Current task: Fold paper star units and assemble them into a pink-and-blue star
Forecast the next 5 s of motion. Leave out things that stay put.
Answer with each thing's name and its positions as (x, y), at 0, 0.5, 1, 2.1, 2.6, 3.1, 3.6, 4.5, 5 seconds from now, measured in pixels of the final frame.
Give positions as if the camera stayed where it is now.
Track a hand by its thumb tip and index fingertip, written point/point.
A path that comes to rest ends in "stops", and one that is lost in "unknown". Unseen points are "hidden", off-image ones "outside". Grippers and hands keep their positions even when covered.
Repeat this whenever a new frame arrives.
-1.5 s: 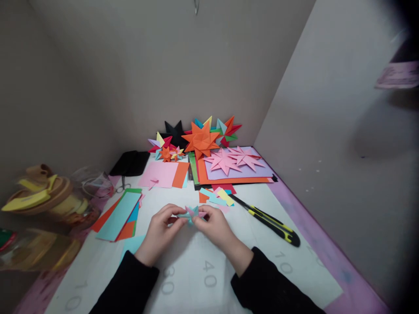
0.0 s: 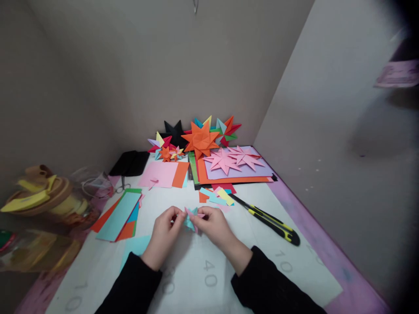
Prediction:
pink-and-blue paper star: (192, 219) (193, 219) (191, 219) (191, 221) (197, 211) (199, 207) (201, 206) (195, 211) (192, 215)
small folded pink paper unit: (154, 182) (154, 182) (154, 182) (154, 182) (154, 182) (163, 187) (173, 193) (186, 216) (187, 218)
left hand: (186, 213)/(184, 221) (182, 210)/(181, 212) (188, 214)/(185, 210) (187, 220)/(182, 206) (160, 190)/(158, 195) (156, 177)/(153, 176) (173, 186)/(170, 191) (183, 213)/(182, 215) (184, 214)/(182, 215)
right hand: (190, 215)/(201, 227) (196, 215)/(205, 222) (192, 218)/(200, 225) (194, 223)/(197, 227) (200, 209)/(198, 210) (203, 207)/(202, 209) (204, 205)/(200, 206) (201, 211)/(200, 216) (196, 215)/(196, 221)

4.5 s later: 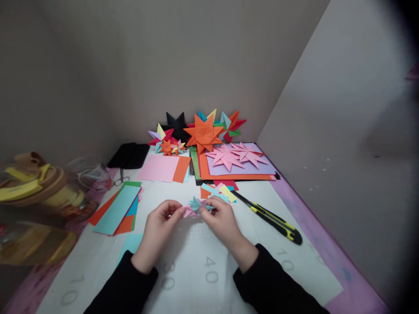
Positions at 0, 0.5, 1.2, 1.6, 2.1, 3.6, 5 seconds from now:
pink-and-blue paper star: (197, 207) (194, 210) stops
right hand: (203, 207)/(202, 212) (198, 211)/(197, 216) (194, 214)/(197, 220) stops

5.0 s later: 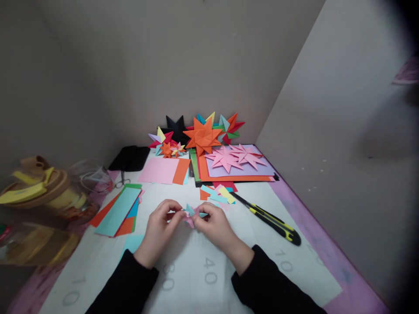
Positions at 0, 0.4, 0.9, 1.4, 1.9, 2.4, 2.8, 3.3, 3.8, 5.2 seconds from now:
right hand: (194, 217)/(195, 220) (195, 217)/(194, 221) (195, 217)/(195, 221) (195, 215)/(196, 218) (195, 214)/(194, 215) (195, 215)/(195, 219) (192, 216)/(191, 218) (195, 215)/(197, 220) (194, 214)/(197, 221) (195, 213)/(205, 219)

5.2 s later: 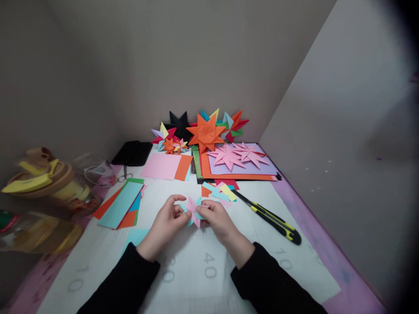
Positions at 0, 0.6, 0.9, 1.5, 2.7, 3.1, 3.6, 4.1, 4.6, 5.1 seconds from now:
left hand: (190, 212)/(186, 200) (187, 203)/(183, 194) (191, 209)/(183, 195) (188, 209)/(183, 197) (190, 209)/(185, 200) (190, 205)/(192, 208) (189, 205)/(189, 209) (192, 209)/(190, 207) (188, 205)/(189, 201) (192, 209)/(192, 207)
right hand: (197, 209)/(206, 215) (197, 210)/(204, 214) (195, 211)/(202, 216) (195, 209)/(197, 203) (198, 208)/(197, 205) (203, 210)/(197, 210) (201, 211)/(195, 214) (202, 211)/(195, 209) (198, 207)/(197, 208) (202, 209)/(198, 207)

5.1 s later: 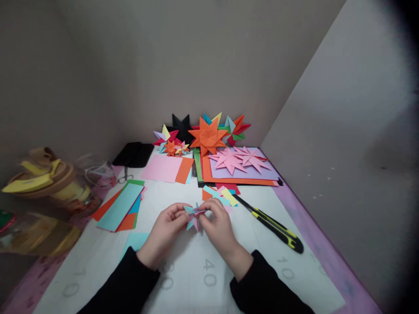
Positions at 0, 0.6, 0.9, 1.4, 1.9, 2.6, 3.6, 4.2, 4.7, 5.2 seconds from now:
left hand: (193, 214)/(193, 211) (193, 214)/(191, 211) (193, 212)/(189, 211) (195, 212)/(189, 210) (194, 213)/(186, 215) (197, 214)/(188, 217) (193, 212)/(184, 207) (189, 211)/(182, 203) (192, 214)/(186, 205) (189, 210)/(186, 206)
right hand: (202, 214)/(199, 212) (202, 215)/(200, 217) (202, 211)/(198, 211) (199, 208)/(199, 207) (201, 205)/(199, 207) (204, 203)/(204, 209) (201, 206)/(198, 206) (196, 209)/(196, 201) (197, 210)/(201, 210) (200, 214)/(196, 216)

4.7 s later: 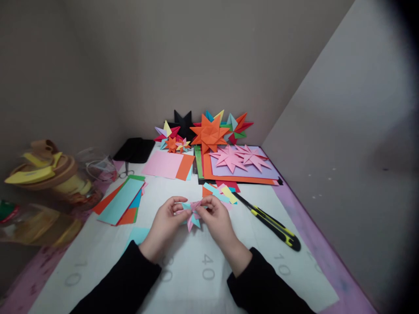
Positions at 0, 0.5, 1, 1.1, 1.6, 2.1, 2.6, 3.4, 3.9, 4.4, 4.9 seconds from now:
left hand: (193, 210)/(187, 201) (190, 206)/(186, 202) (190, 208)/(185, 201) (190, 207)/(186, 201) (190, 206)/(184, 199) (190, 207)/(184, 202) (190, 207)/(184, 208) (190, 206)/(183, 205) (191, 207)/(183, 202) (188, 207)/(185, 198) (187, 203)/(184, 192)

